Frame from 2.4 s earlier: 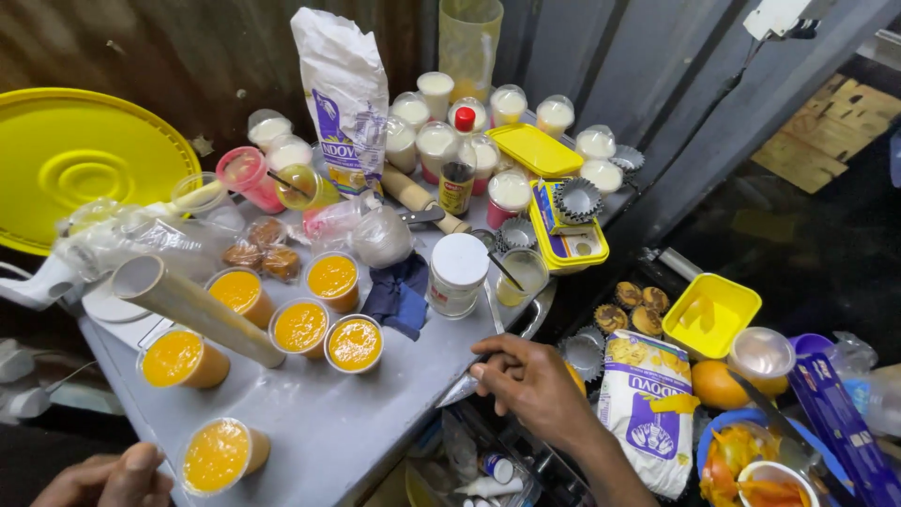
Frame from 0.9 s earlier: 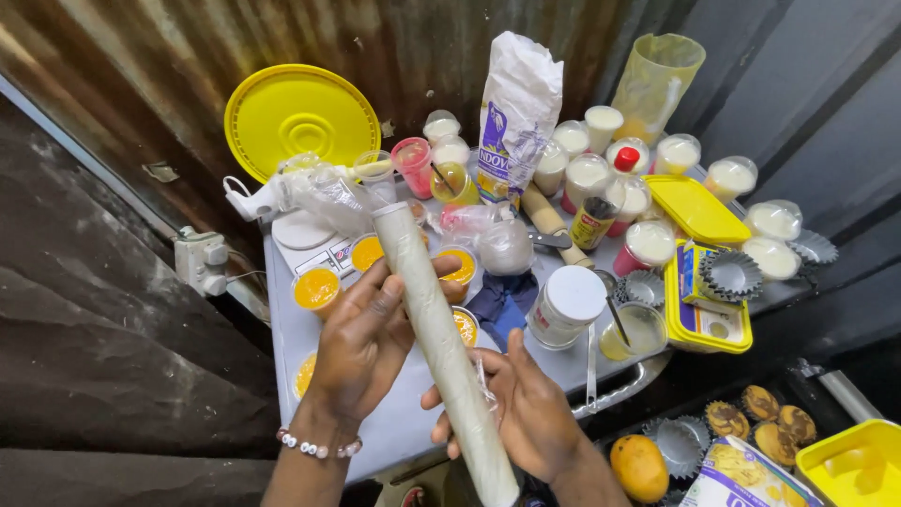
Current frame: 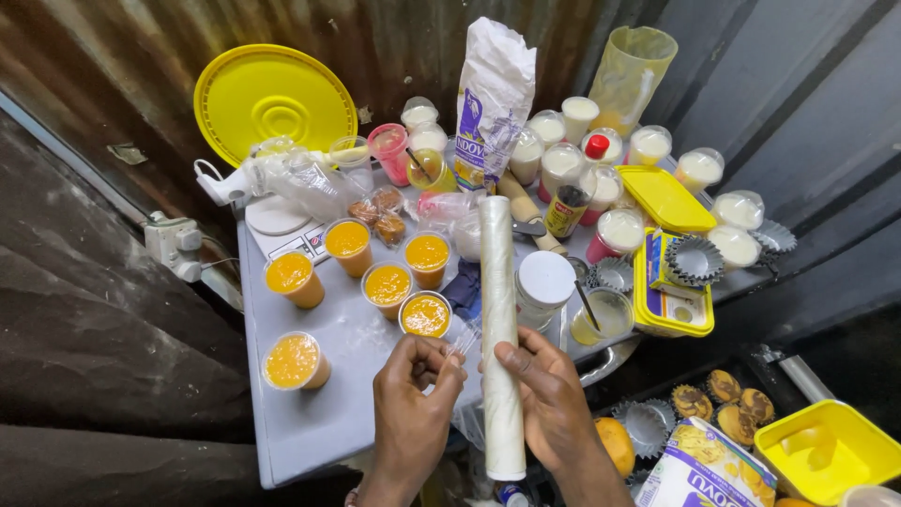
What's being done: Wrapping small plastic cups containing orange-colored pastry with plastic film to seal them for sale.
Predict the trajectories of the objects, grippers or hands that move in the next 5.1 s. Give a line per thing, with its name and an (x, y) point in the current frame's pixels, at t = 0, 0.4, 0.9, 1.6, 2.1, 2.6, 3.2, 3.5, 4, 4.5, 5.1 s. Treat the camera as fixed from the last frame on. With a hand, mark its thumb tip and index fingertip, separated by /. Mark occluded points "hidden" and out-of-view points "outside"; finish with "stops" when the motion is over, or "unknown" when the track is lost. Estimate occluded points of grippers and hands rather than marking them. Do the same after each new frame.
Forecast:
roll of clear plastic film: (500, 338) (525, 335) (516, 342) (493, 328) (507, 327) (514, 335) (515, 344) (521, 347) (532, 352) (533, 351) (506, 342)
plastic cup of orange pastry: (425, 318) (425, 318) (425, 318) (425, 318) (425, 318) (424, 319) (425, 323) (426, 322) (426, 319) (426, 318) (400, 342)
left hand: (458, 360)/(448, 374) (456, 350)/(470, 337) (436, 353)/(449, 359) (384, 328)/(386, 343) (391, 312)/(377, 272) (449, 340)/(397, 304) (432, 353)/(408, 301) (448, 358)/(416, 297) (447, 344)/(439, 291) (442, 357)/(434, 311) (396, 344)/(403, 349)
right hand: (501, 350)/(491, 334) (521, 354)/(505, 322) (493, 352)/(492, 324) (462, 331)/(473, 319) (475, 333)/(484, 319) (483, 346)/(491, 333) (487, 351)/(494, 340) (494, 354)/(501, 343) (504, 356)/(511, 346) (503, 356)/(511, 346) (475, 343)/(475, 330)

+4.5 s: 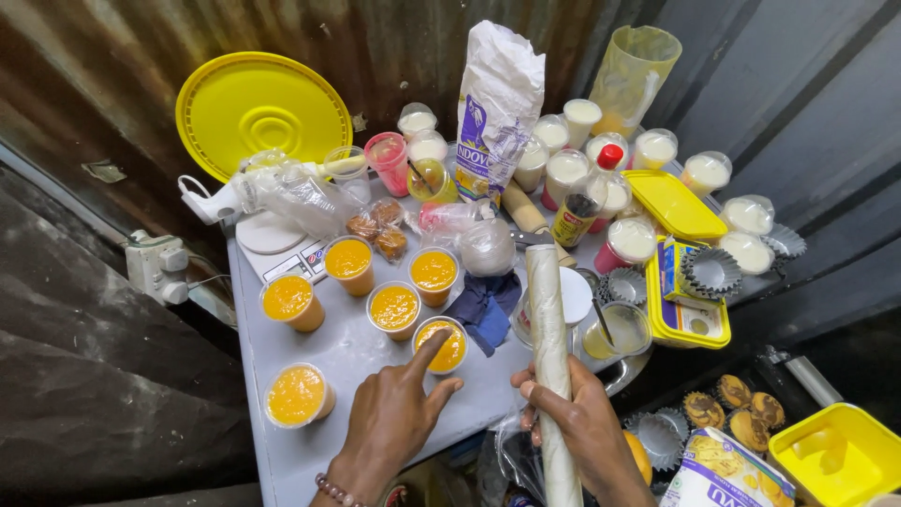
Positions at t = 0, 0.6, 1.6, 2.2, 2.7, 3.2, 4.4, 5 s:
roll of clear plastic film: (552, 375) (523, 365) (515, 386) (485, 376) (476, 353) (478, 343) stops
plastic cup of orange pastry: (441, 346) (408, 380) stops
left hand: (455, 381)/(445, 332) (405, 369)/(413, 373) (395, 393)/(393, 381) (437, 415)/(445, 417) (383, 369)/(390, 378) (387, 354)/(393, 364) (388, 350)/(394, 358) (385, 362)/(406, 355)
right hand: (521, 382)/(528, 368) (492, 369)/(490, 352) (490, 404)/(480, 383) (461, 401)/(451, 380) (448, 353)/(463, 346) (454, 337)/(465, 339) (458, 329)/(471, 333) (454, 337)/(480, 334)

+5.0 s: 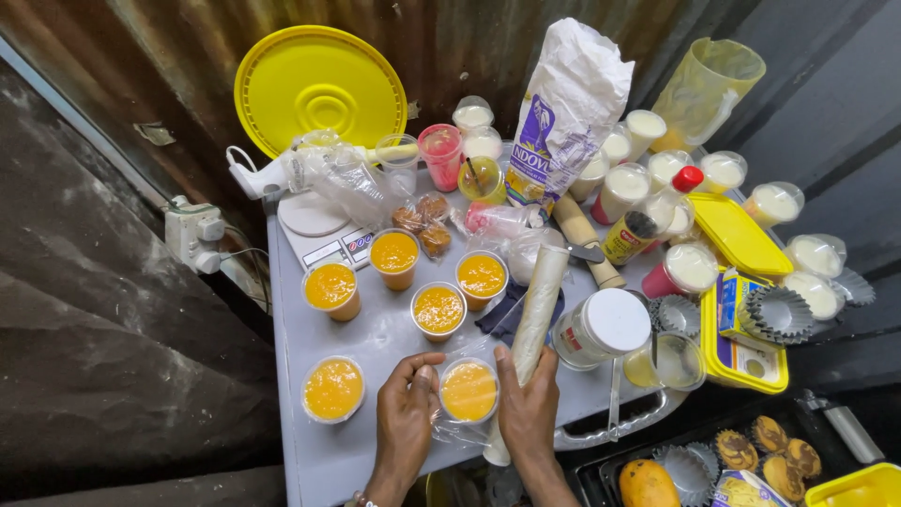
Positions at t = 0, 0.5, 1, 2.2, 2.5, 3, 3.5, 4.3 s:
roll of clear plastic film: (527, 352) (527, 353) (527, 358) (528, 359) (527, 366) (524, 370) (509, 390) (500, 397)
left hand: (426, 365)/(446, 360) (441, 385)/(439, 369) (426, 377)/(434, 403) (432, 405)/(444, 421) (434, 409)/(432, 409) (454, 413)/(443, 416) (424, 409)/(432, 406) (447, 416)/(442, 420)
right hand: (500, 348)/(524, 346) (501, 351)/(523, 351) (501, 355)/(523, 353) (504, 357)/(524, 360) (505, 357)/(525, 362) (503, 360)/(522, 367) (494, 376)/(503, 381) (488, 380)/(496, 384)

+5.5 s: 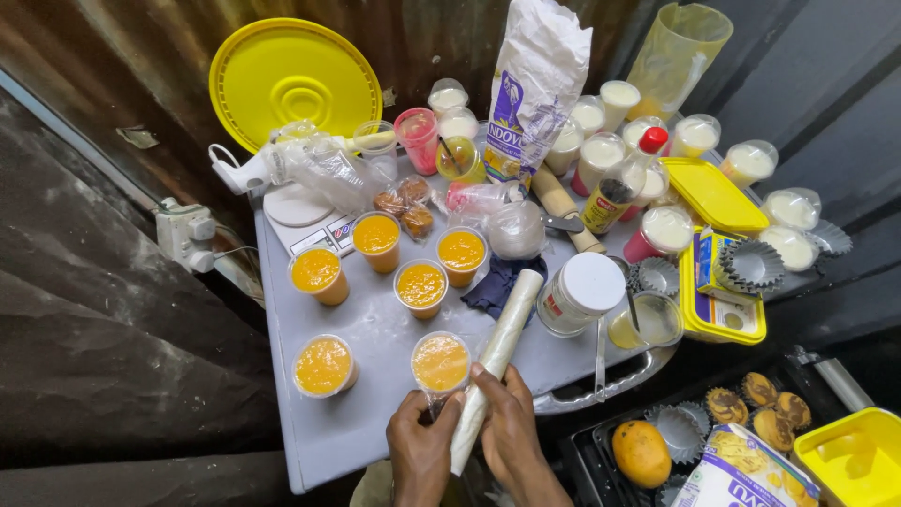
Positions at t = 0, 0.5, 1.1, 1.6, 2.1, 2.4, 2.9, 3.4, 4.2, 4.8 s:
left hand: (459, 396)/(460, 400) (467, 399)/(466, 404) (459, 394)/(459, 402) (463, 405)/(464, 407) (458, 402)/(461, 410) (458, 400)/(454, 409) (453, 399)/(447, 407) (446, 398)/(442, 401) (464, 397)/(471, 381) (472, 383)/(475, 390)

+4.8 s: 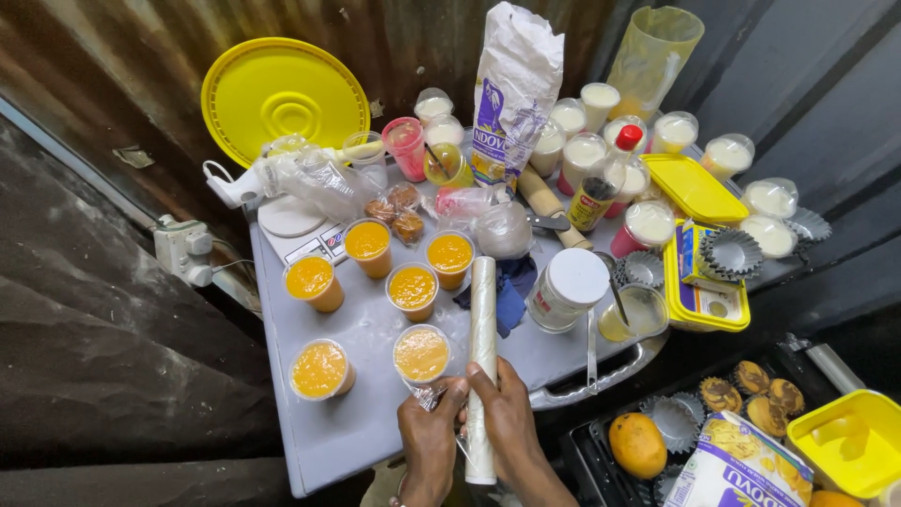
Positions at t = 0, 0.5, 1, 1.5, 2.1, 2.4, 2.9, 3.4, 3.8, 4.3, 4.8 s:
roll of clear plastic film: (481, 369) (476, 374) (485, 375) (498, 378) (556, 352) (571, 304) (484, 276) stops
left hand: (464, 379)/(468, 385) (452, 374)/(458, 383) (467, 364)/(473, 360) (451, 360)/(461, 366) (445, 360)/(455, 364) (446, 367)/(451, 368) (443, 370)/(447, 372) (445, 373)/(443, 378) (444, 382)/(436, 380) (399, 372)/(401, 372) (385, 374)/(390, 376)
right hand: (469, 364)/(466, 363) (469, 370)/(464, 375) (476, 371)/(469, 367) (493, 381)/(483, 384) (540, 372)/(540, 358) (525, 339)/(541, 310) (465, 311)/(485, 291) (462, 318)/(481, 286) (492, 328)/(509, 306) (448, 334)/(442, 348) (457, 342)/(457, 350)

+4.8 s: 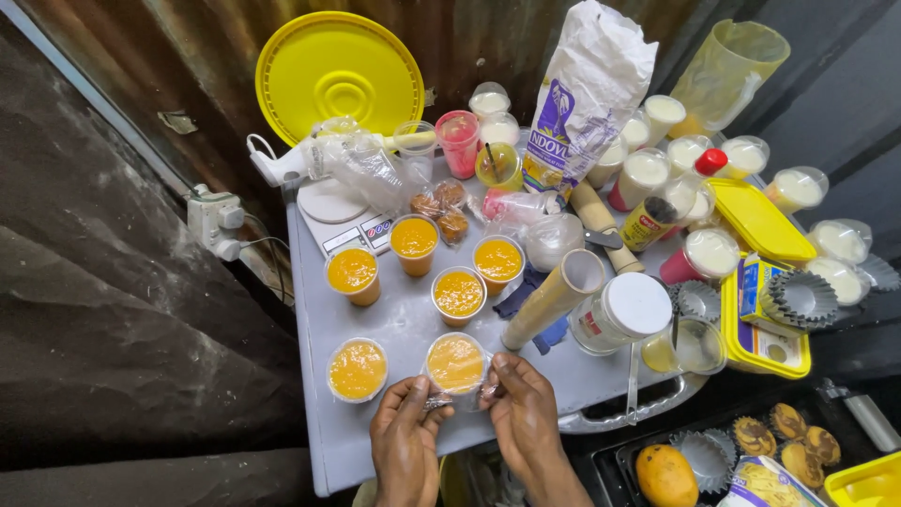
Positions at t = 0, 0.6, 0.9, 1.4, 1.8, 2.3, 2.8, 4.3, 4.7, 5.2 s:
left hand: (420, 380)/(424, 382) (421, 380)/(422, 389) (424, 382)/(418, 388) (427, 384)/(431, 383) (449, 390)/(437, 388) (451, 398)/(454, 407) (453, 402)/(447, 411) (461, 396)/(458, 403) (461, 394)/(440, 415) (459, 398)/(458, 411)
right hand: (497, 355)/(495, 363) (491, 369)/(494, 362) (489, 377)/(490, 370) (482, 378)/(483, 374) (475, 384)/(481, 378) (483, 383)/(488, 388) (483, 389)/(493, 390) (477, 387)/(485, 381) (484, 365)/(477, 356) (479, 375)/(479, 381)

